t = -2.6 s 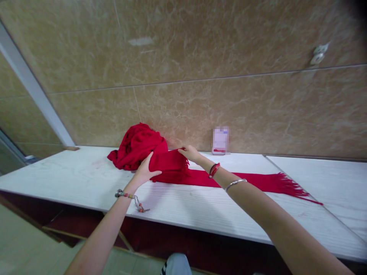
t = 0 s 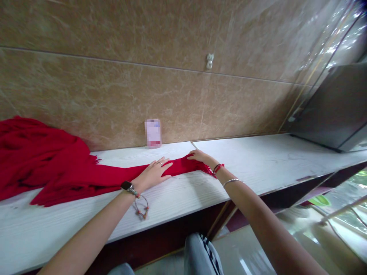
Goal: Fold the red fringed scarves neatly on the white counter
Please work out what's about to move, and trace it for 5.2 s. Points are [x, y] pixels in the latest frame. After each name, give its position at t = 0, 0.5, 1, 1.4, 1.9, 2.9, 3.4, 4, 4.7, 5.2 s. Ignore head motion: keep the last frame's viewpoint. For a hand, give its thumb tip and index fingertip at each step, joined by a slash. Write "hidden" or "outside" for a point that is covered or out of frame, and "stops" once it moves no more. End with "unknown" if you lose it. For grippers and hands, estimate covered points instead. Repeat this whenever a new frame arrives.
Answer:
left hand: [170, 176]/[173, 164] [158, 169]/[173, 167] [156, 177]/[175, 170] [155, 178]/[174, 171] [157, 176]/[173, 170] [167, 175]/[171, 165] [164, 175]/[166, 173] [162, 174]/[167, 173] [167, 177]/[172, 169] [168, 182]/[173, 173]
right hand: [188, 158]/[187, 159] [188, 160]/[188, 159] [190, 158]/[189, 157] [197, 160]/[190, 152] [208, 161]/[200, 158] [185, 166]/[180, 159] [187, 170]/[180, 169] [191, 167]/[184, 166] [191, 173]/[182, 169] [195, 169]/[188, 169]

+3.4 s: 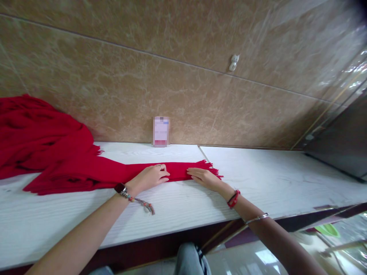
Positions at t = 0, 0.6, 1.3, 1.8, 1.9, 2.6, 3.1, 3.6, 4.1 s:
left hand: [168, 178]/[169, 176] [165, 177]/[171, 177] [171, 182]/[177, 173] [171, 188]/[177, 178] [170, 187]/[178, 177] [169, 181]/[177, 174] [167, 182]/[173, 172] [168, 180]/[172, 171] [165, 179]/[171, 170]
right hand: [193, 177]/[185, 174] [197, 175]/[190, 172] [197, 181]/[187, 175] [201, 176]/[193, 175] [200, 177]/[193, 175] [203, 171]/[193, 165] [201, 178]/[197, 167] [194, 166]/[190, 160] [208, 161]/[204, 155]

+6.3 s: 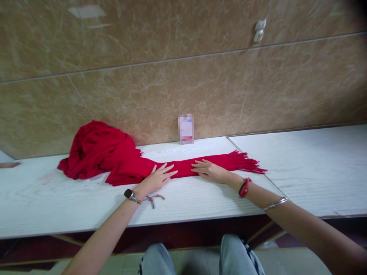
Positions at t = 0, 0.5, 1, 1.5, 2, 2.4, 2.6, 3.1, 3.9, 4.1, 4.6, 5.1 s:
left hand: [169, 178]/[178, 172] [159, 174]/[174, 168] [162, 178]/[175, 172] [176, 179]/[182, 169] [172, 174]/[175, 165] stops
right hand: [199, 174]/[190, 171] [199, 174]/[190, 171] [200, 175]/[191, 171] [196, 178]/[188, 170] [193, 170]/[189, 163] [236, 159]/[231, 153] [216, 158]/[212, 151] [229, 160]/[224, 157] [248, 167]/[235, 152] [246, 163]/[235, 145] [235, 156]/[230, 152] [237, 167]/[224, 153]

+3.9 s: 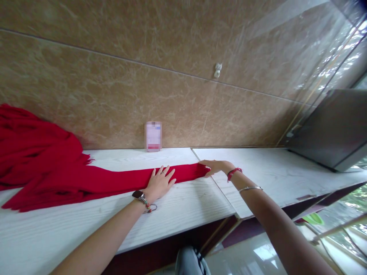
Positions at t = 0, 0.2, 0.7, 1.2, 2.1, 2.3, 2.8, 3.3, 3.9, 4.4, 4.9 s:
right hand: [206, 179]/[197, 164] [204, 175]/[197, 158] [196, 168]/[192, 164] [197, 179]/[188, 164] [215, 175]/[212, 178] [207, 177]/[201, 179] [215, 174]/[213, 177] [210, 176]/[207, 178] [205, 173]/[199, 170] [186, 170]/[183, 165] [201, 183]/[192, 162]

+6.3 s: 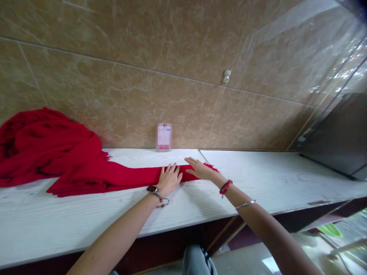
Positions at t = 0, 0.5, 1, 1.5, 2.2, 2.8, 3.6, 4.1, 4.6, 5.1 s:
left hand: [181, 174]/[180, 167] [180, 175]/[179, 167] [184, 177]/[185, 176] [182, 175]/[185, 176] [183, 176]/[185, 176] [179, 177]/[187, 178] [179, 177]/[183, 178] [178, 179]/[183, 180] [178, 181]/[183, 181] [180, 180]/[182, 182]
right hand: [189, 171]/[185, 161] [196, 165]/[192, 161] [202, 176]/[196, 174] [203, 175]/[200, 176] [201, 174]/[198, 175] [202, 175]/[199, 176] [201, 176]/[198, 176] [202, 178]/[197, 177] [203, 178]/[199, 178] [201, 181]/[197, 179]

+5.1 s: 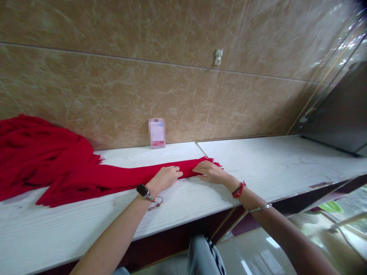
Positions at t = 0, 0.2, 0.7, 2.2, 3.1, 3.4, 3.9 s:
left hand: [176, 177]/[178, 179] [175, 174]/[179, 175] [178, 179]/[179, 178] [175, 176]/[178, 177] [176, 175]/[181, 168] [171, 172]/[172, 163] [169, 173]/[166, 164]
right hand: [198, 175]/[193, 173] [196, 174]/[192, 173] [198, 171]/[194, 170] [199, 170]/[194, 171] [202, 172]/[191, 170] [186, 165]/[181, 158] [198, 167]/[194, 165]

